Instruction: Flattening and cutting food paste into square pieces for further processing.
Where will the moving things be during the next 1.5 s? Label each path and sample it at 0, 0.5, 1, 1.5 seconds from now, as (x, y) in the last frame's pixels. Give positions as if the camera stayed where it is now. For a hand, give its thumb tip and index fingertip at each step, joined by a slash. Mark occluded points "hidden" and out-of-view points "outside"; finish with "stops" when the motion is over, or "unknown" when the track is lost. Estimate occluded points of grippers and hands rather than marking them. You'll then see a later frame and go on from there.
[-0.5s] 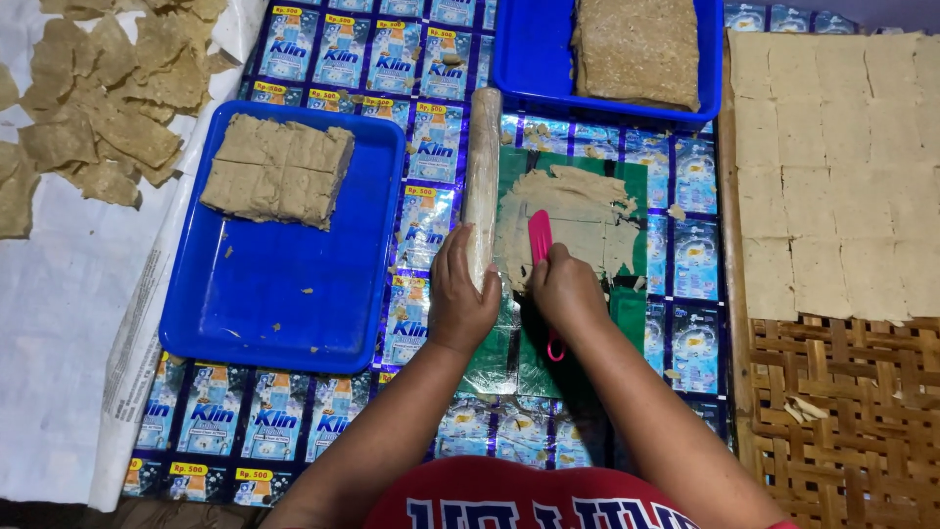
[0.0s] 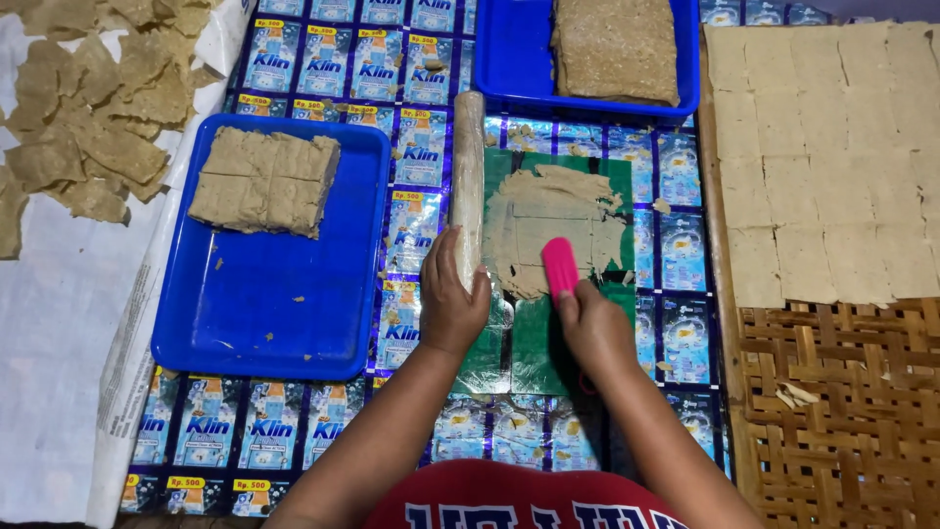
pink plastic knife: (566, 288) (609, 266) (601, 261) (564, 262)
thin square piece of paste: (568, 235) (568, 235) (568, 235) (548, 254)
left hand: (481, 268)/(454, 228) (480, 269)/(454, 230) (492, 262)/(457, 221) (520, 224)/(544, 234)
right hand: (559, 297)/(569, 303) (607, 267)/(613, 283) (595, 266)/(605, 280) (565, 282)/(576, 284)

